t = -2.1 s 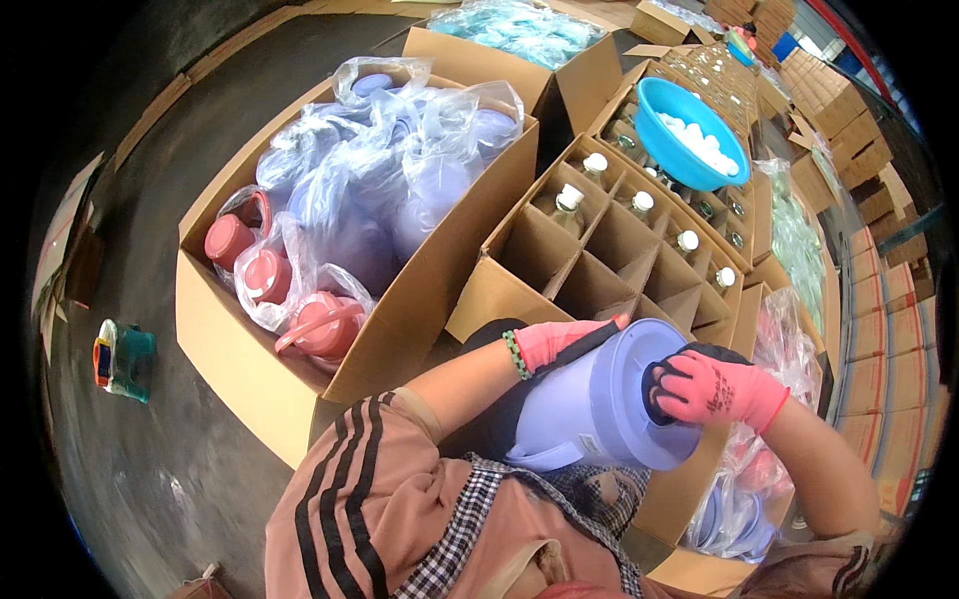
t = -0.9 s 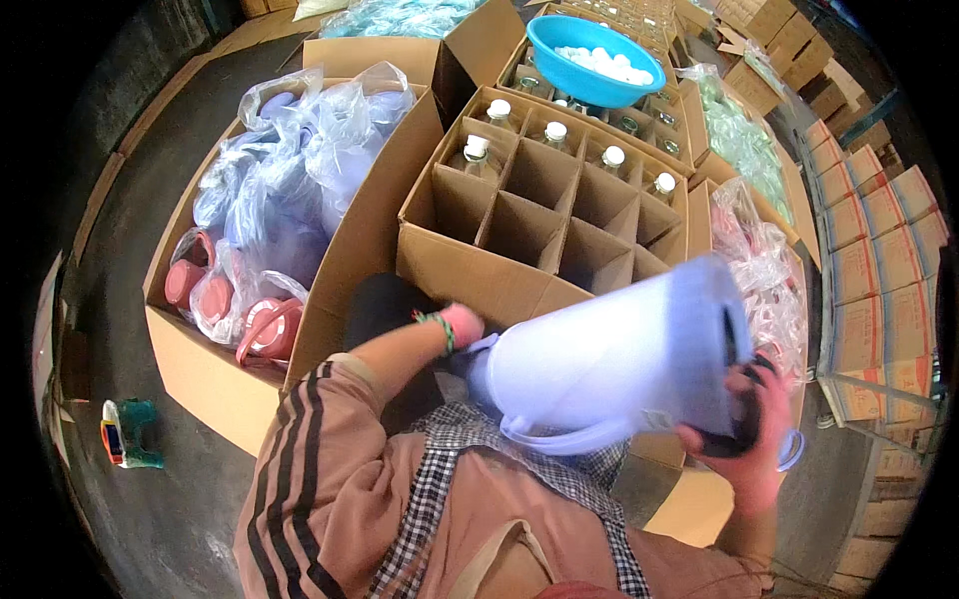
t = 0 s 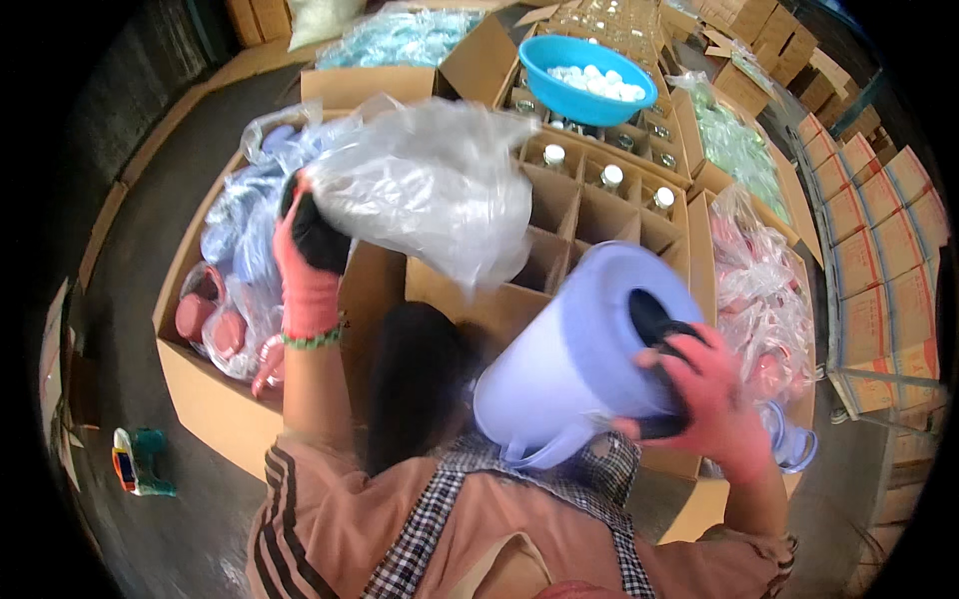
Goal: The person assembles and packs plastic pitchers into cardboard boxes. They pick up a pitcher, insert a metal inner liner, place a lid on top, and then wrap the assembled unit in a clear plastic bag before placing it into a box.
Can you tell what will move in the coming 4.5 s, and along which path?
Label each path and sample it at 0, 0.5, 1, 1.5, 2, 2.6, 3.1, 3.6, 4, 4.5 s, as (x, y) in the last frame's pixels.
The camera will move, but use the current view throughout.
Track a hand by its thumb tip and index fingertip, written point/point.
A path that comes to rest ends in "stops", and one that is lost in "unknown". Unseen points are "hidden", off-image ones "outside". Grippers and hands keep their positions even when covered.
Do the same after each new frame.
lavender plastic pitcher: (577, 356) (551, 369) (564, 337) stops
clear plastic bag: (427, 183) (511, 210) (694, 181) (669, 181) (710, 171) (661, 206) (644, 168) (587, 165) (599, 206) (587, 256)
left hand: (318, 190)/(329, 176) (471, 374)/(476, 375) (374, 198)/(437, 143) (568, 253)/(575, 227) (511, 98)/(552, 97) (616, 168)/(619, 158) (563, 197)/(578, 171) (509, 170)/(515, 155) (449, 242)/(464, 228) (452, 388)/(466, 379)
right hand: (628, 423)/(650, 362) (597, 246)/(573, 204) (615, 348)/(626, 269) (750, 252)/(693, 215) (670, 218)/(684, 176) (618, 244)/(607, 213) (689, 186)/(667, 182) (624, 208)/(629, 191) (631, 307)/(627, 285) (604, 355)/(608, 327)

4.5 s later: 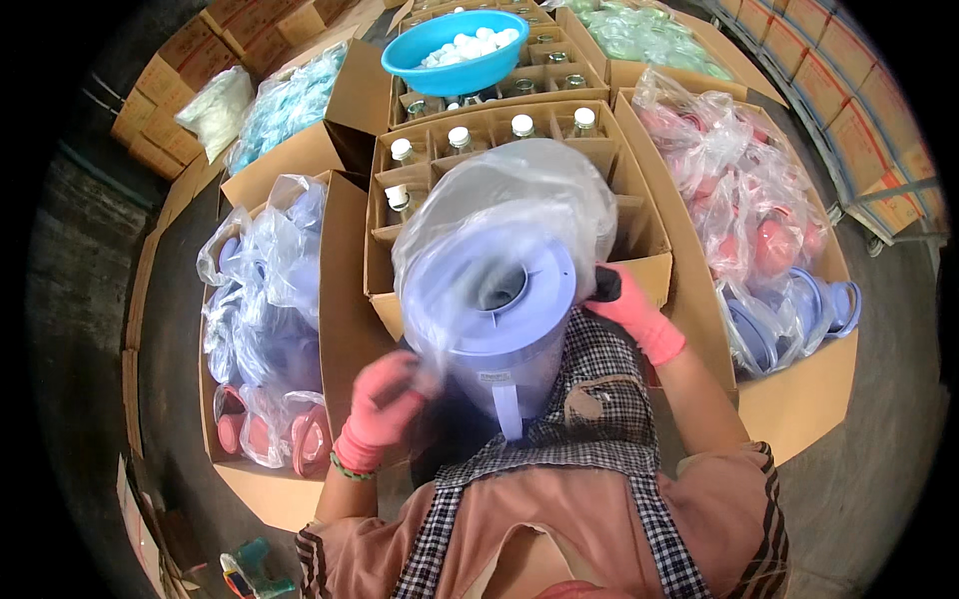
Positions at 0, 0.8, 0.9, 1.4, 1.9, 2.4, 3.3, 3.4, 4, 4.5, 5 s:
lavender plastic pitcher: (494, 326) (483, 274) (483, 283) (499, 288) (590, 221) (206, 309) (242, 356) (281, 359) (297, 366) stops
clear plastic bag: (502, 225) (497, 218) (514, 207) (501, 246) (672, 241) (209, 368) (225, 406) (267, 386) (287, 386) stops
lavender plastic pitcher: hidden hidden hidden hidden hidden hidden hidden hidden hidden (259, 356) (241, 370)
clear plastic bag: hidden hidden hidden hidden hidden hidden hidden hidden hidden (255, 352) (225, 367)
left hand: (425, 407)/(431, 395) (417, 309)/(437, 319) (428, 314)/(431, 302) (499, 393)/(483, 358) (453, 322)/(507, 308) (153, 399)/(165, 378) (186, 334)/(182, 308) (257, 352)/(266, 339) (270, 369)/(268, 347) (302, 330)/(297, 333) (206, 351)/(204, 350)
right hand: (576, 309)/(568, 279) (548, 337)/(541, 313) (559, 371)/(549, 348) (533, 339)/(515, 330) (661, 152)/(673, 109) (259, 164)/(267, 141) (282, 402)/(293, 390) (313, 391)/(319, 377) (515, 313)/(518, 301) (550, 331)/(551, 305) (542, 335)/(541, 311)

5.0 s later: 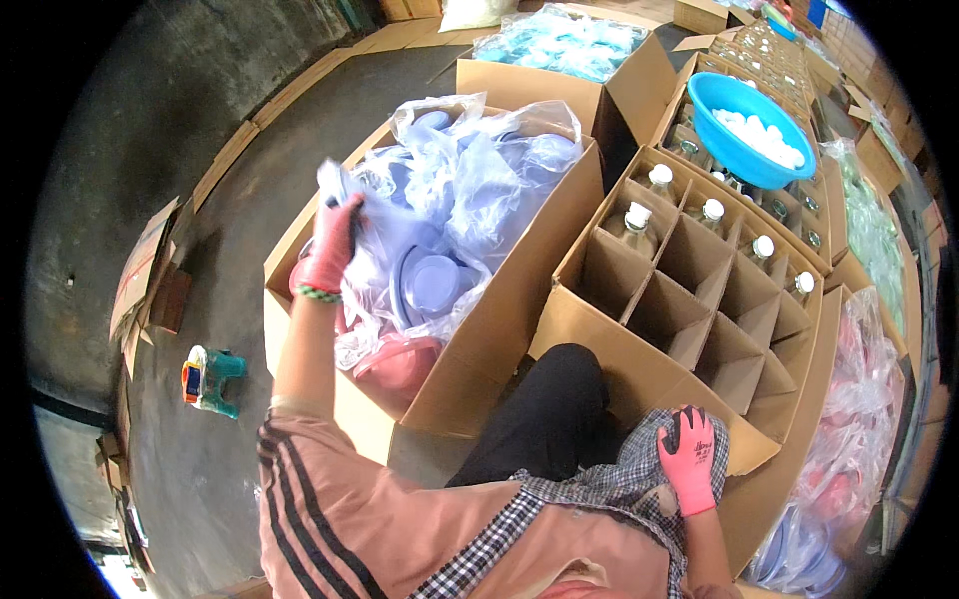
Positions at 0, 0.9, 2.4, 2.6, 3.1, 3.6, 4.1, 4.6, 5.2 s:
lavender plastic pitcher: (382, 240) (659, 325) (685, 440) (660, 504) (670, 490) (659, 508) (656, 496) (662, 504) (668, 480)
clear plastic bag: (367, 225) (719, 309) (615, 466) (602, 476) (601, 454) (598, 468) (591, 463) (594, 464) (592, 456)
left hand: (361, 195)/(357, 192) (648, 441)/(688, 322) (737, 403)/(744, 409) (732, 453)/(746, 450) (705, 423)/(714, 386) (698, 462)/(703, 431) (676, 455)/(686, 420) (674, 465)/(685, 433) (650, 451)/(673, 422)
right hand: (664, 433)/(679, 414) (723, 409)/(738, 387) (769, 496)/(783, 463) (812, 591)/(852, 536) outside/(826, 519) outside/(806, 561) (766, 572)/(804, 521) (750, 588)/(808, 528) (682, 509)/(697, 477)

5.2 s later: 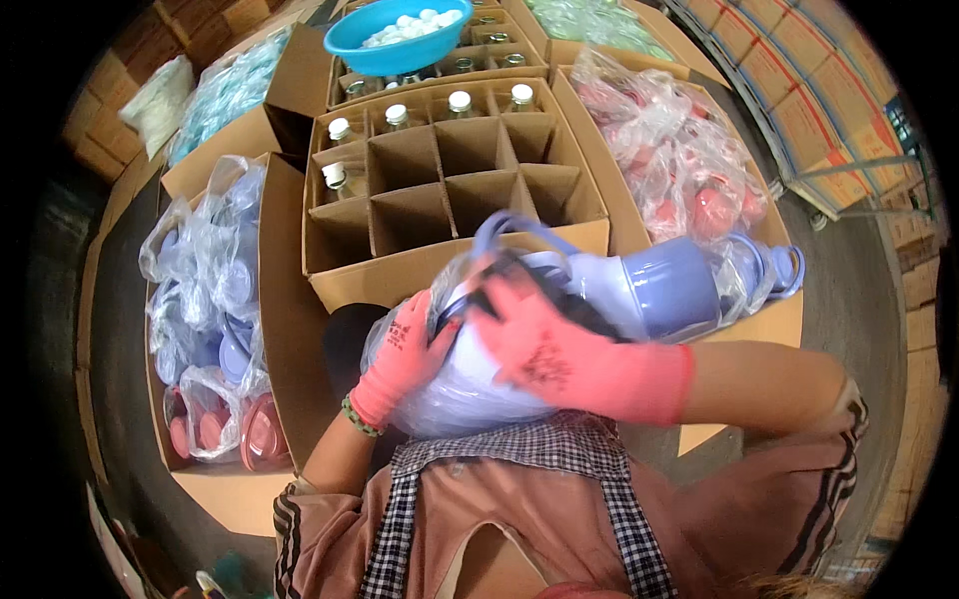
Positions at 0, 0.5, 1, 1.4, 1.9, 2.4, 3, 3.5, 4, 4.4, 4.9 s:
lavender plastic pitcher: (532, 332) (550, 325) (430, 217) (450, 293) (469, 288) (467, 282) (448, 284) stops
clear plastic bag: (427, 374) (421, 348) (451, 406) (408, 404) stops
round lavender lid with black center: hidden hidden (397, 92) (425, 216) (450, 206) (446, 198) (401, 153) (305, 205) (277, 228) stops
left hand: (452, 328)/(447, 291) (392, 330)/(380, 308) (449, 428)/(455, 406) (352, 286)/(317, 250) (426, 210)/(406, 201) (409, 218)/(387, 193) (401, 247)/(379, 200) (315, 222)/(319, 213) (291, 247)/(288, 244) stops
right hand: (495, 348)/(479, 311) (539, 268)/(535, 236) (446, 325)/(463, 286) (455, 387)/(462, 371) (519, 172)/(497, 170) (514, 157)/(497, 163) (397, 238)/(465, 73) (363, 104)/(382, 103) (339, 181)/(345, 169) (351, 196)/(337, 173) (339, 197)/(345, 178)

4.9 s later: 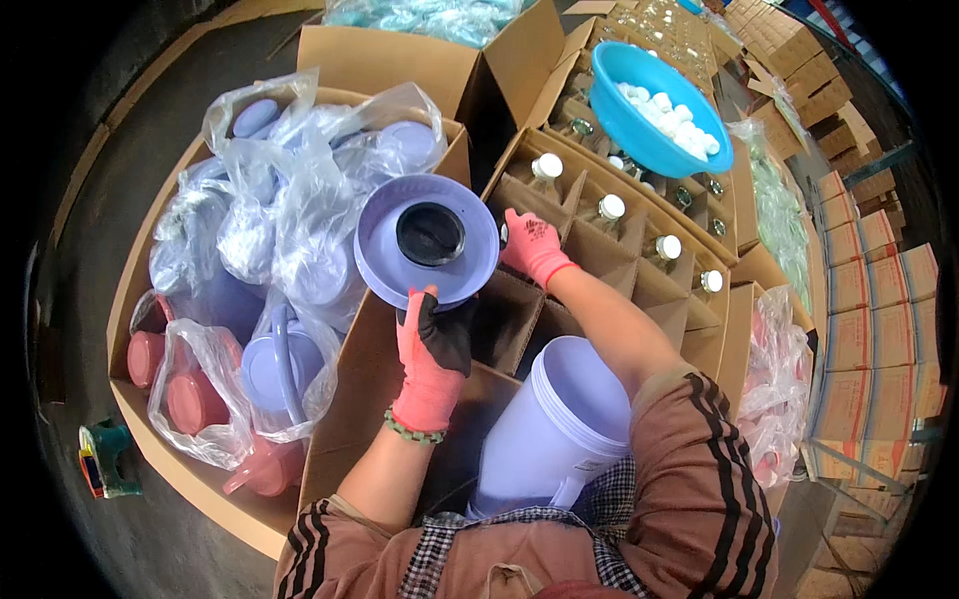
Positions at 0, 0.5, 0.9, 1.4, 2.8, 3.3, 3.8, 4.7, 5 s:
lavender plastic pitcher: (551, 427) (551, 427) (551, 427) (551, 427) (551, 427) (543, 443) (535, 444) (537, 468) (534, 472)
round lavender lid with black center: (427, 240) (436, 237) (417, 293) (489, 266) (667, 331) (629, 391) (622, 389) (639, 427) (641, 432)
shiny metal inner liner: (509, 240) (580, 216) (711, 227) (657, 285) (624, 424) hidden hidden hidden hidden
left hand: (428, 290)/(426, 267) (416, 292)/(424, 269) (494, 240)/(503, 229) (601, 284)/(599, 261) (628, 313)/(639, 249) (601, 384)/(605, 344) (593, 365)/(590, 353) (560, 466)/(617, 394) (573, 472)/(624, 409)
right hand: (494, 240)/(514, 223) (594, 188)/(622, 149) (818, 359)/(809, 345) (692, 366)/(659, 342) (770, 329)/(697, 301) (685, 371)/(647, 367) (681, 358)/(645, 368) (631, 491)/(675, 429) (629, 487)/(671, 437)

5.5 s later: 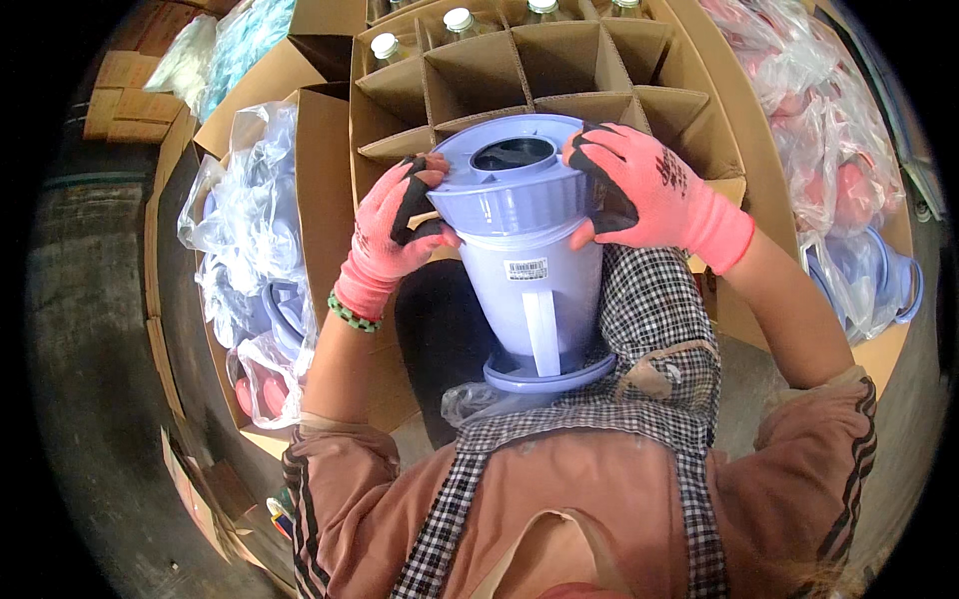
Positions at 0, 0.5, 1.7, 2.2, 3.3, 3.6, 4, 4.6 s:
lavender plastic pitcher: (529, 285) (535, 288) (541, 279) (544, 268) (535, 314) (529, 307) (531, 292) (579, 256)
round lavender lid with black center: (511, 169) (517, 177) (523, 173) (528, 165) (599, 234) (594, 214) (581, 195) (586, 167)
left hand: (462, 246)/(439, 172) (487, 264)/(451, 181) (508, 264)/(482, 192) (524, 216)/(485, 181) (517, 175)/(553, 168) (509, 177)/(549, 158) (482, 156)/(528, 160) (536, 359)/(513, 309)
right hand: (581, 240)/(573, 149) (586, 246)/(577, 162) (598, 235)/(584, 160) (587, 78)/(546, 96) (593, 236)/(589, 206) (569, 206)/(598, 187) (548, 173)/(588, 172) (570, 341)/(567, 358)

